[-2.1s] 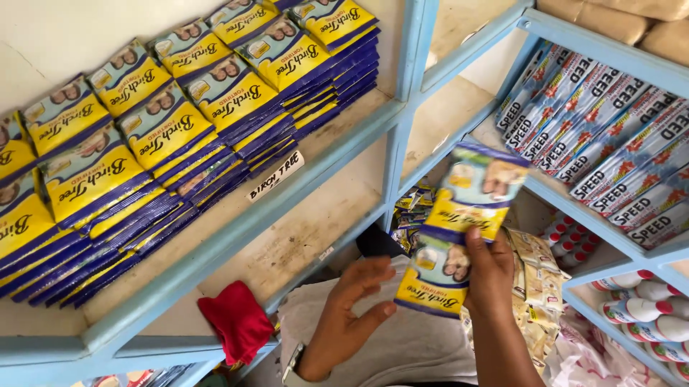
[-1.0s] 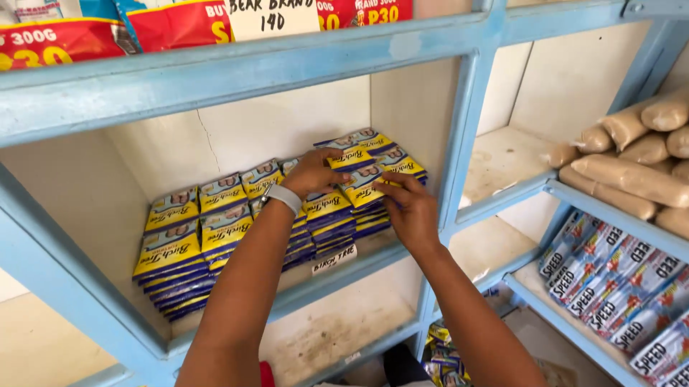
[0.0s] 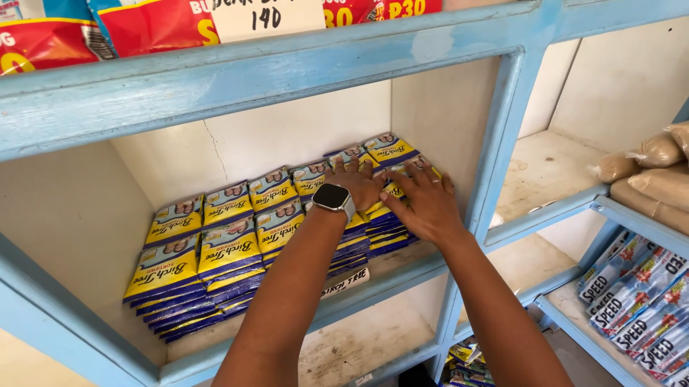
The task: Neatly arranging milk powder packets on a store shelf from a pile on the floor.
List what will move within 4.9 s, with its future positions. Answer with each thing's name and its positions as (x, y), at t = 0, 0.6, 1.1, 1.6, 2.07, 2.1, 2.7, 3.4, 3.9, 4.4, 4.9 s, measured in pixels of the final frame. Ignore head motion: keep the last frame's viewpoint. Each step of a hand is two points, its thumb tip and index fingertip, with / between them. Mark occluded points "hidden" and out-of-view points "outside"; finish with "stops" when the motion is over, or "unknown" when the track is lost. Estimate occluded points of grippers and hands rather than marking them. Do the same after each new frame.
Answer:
left hand: (385, 174)/(370, 160) (384, 172)/(375, 159) (392, 193)/(388, 171) (386, 218)/(392, 190) outside outside outside outside outside outside outside
right hand: (388, 198)/(392, 173) (375, 228)/(397, 185) (365, 224)/(395, 182) (376, 224)/(400, 185) outside outside outside outside outside outside outside

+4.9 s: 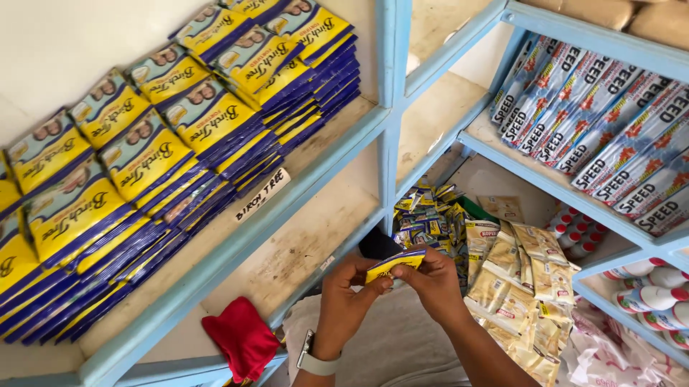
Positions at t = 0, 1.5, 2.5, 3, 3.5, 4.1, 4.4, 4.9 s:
Birch Tree twin packet with red promo band: (394, 264) (351, 311) (182, 92) (185, 84) (180, 90) stops
left hand: (387, 277)/(380, 270) (331, 297)/(323, 253) (179, 95)/(166, 67) (187, 74)/(181, 61) (216, 73)/(202, 33) (423, 310)/(431, 297) (420, 324)/(421, 305) (421, 319)/(424, 300)
right hand: (397, 273)/(398, 256) (370, 290)/(354, 282) (249, 113)/(231, 109) (246, 125)/(226, 117) (297, 158)/(281, 147) (474, 275)/(474, 270) (447, 291)/(442, 294) (425, 293)/(424, 294)

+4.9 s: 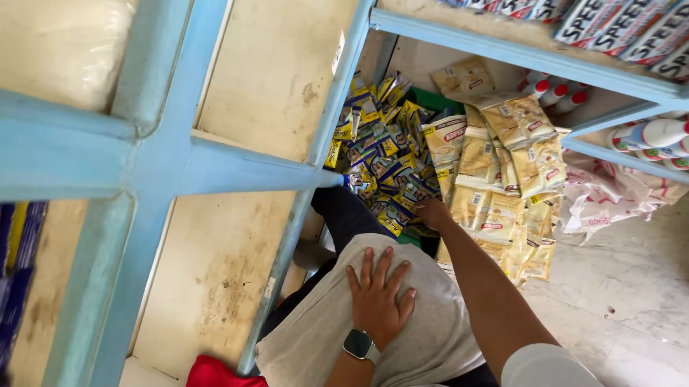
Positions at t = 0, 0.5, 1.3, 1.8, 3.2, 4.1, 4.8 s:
yellow and blue Birch Tree twin packet: hidden hidden (354, 270) (351, 340) outside outside outside
left hand: (411, 290)/(406, 264) (415, 295)/(410, 267) (342, 267)/(353, 239) (359, 374)/(332, 313) outside outside outside
right hand: (412, 209)/(412, 208) (404, 241)/(398, 234) (408, 333)/(408, 350) (349, 281)/(342, 269) (305, 338)/(295, 318) outside/(208, 374) outside

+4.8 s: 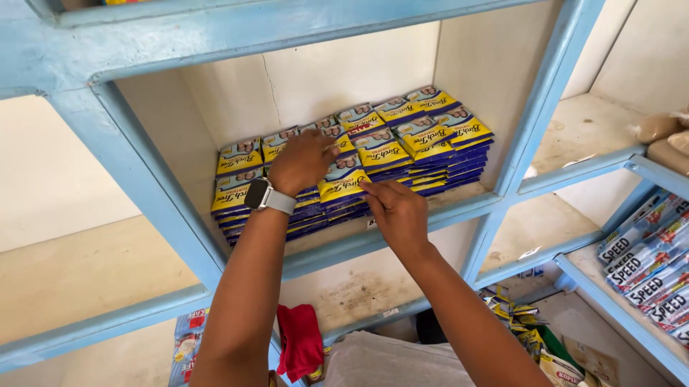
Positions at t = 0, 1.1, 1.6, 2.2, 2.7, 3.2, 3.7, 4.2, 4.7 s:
yellow and blue Birch Tree twin packet: (337, 159) (339, 150) (333, 135) stops
yellow and blue Birch Tree twin packet: hidden hidden hidden hidden hidden hidden (517, 354) (482, 344) (474, 330)
left hand: (333, 154)/(327, 143) (353, 133)/(342, 118) (389, 146)/(382, 124) (470, 374)/(477, 378) (480, 369)/(483, 367) (483, 366)/(485, 364) (480, 374)/(482, 371) (475, 312)/(482, 304) (471, 339)/(480, 310)
right hand: (367, 195)/(363, 182) (362, 175)/(360, 162) (453, 206)/(458, 191) outside (476, 379)/(479, 377) (495, 334)/(495, 335) (522, 375)/(514, 362) outside (491, 329)/(485, 313)

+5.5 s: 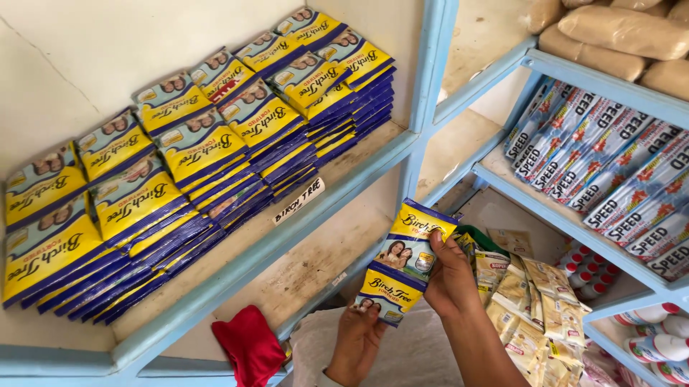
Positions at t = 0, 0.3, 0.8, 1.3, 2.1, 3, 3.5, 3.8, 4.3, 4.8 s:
yellow and blue Birch Tree twin packet: (402, 271) (400, 251) (393, 250) (269, 183) (128, 136) (122, 138) (129, 145) stops
left hand: (379, 311)/(375, 291) (375, 303)/(387, 279) (358, 259)/(337, 260) (230, 184)/(205, 150) (101, 121)/(90, 99) (187, 114)/(174, 96) (180, 114)/(166, 97) (228, 97)/(203, 52) (457, 308)/(466, 305) (438, 306)/(439, 304)
right hand: (438, 232)/(425, 228) (452, 229)/(427, 216) (450, 286)/(462, 269) (328, 260)/(327, 239) (152, 171)/(134, 162) (160, 191)/(153, 169) (197, 184)/(181, 155) (360, 177)/(358, 157) (463, 323)/(461, 314) (437, 285)/(438, 279)

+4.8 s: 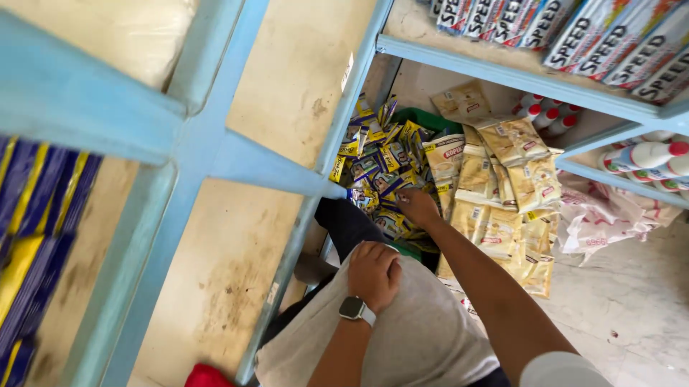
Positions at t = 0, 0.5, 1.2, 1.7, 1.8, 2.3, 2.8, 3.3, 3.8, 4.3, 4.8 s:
yellow and blue Birch Tree twin packet: hidden hidden (414, 171) (364, 260) (366, 281) (360, 300) (349, 284) (304, 335) (271, 374) outside outside
left hand: (396, 261)/(396, 258) (396, 248)/(398, 240) (391, 255)/(391, 252) (354, 252)/(361, 231) (358, 276)/(361, 247) (363, 342)/(361, 315) (334, 336)/(338, 322) (262, 361)/(224, 361) outside outside outside
right hand: (396, 202)/(396, 192) (383, 176)/(387, 168) (427, 175)/(427, 170) (414, 322)/(409, 304) (411, 283)/(409, 250) (374, 224)/(367, 225) (370, 203)/(345, 199) (313, 263)/(311, 273) (272, 293)/(258, 289) outside outside

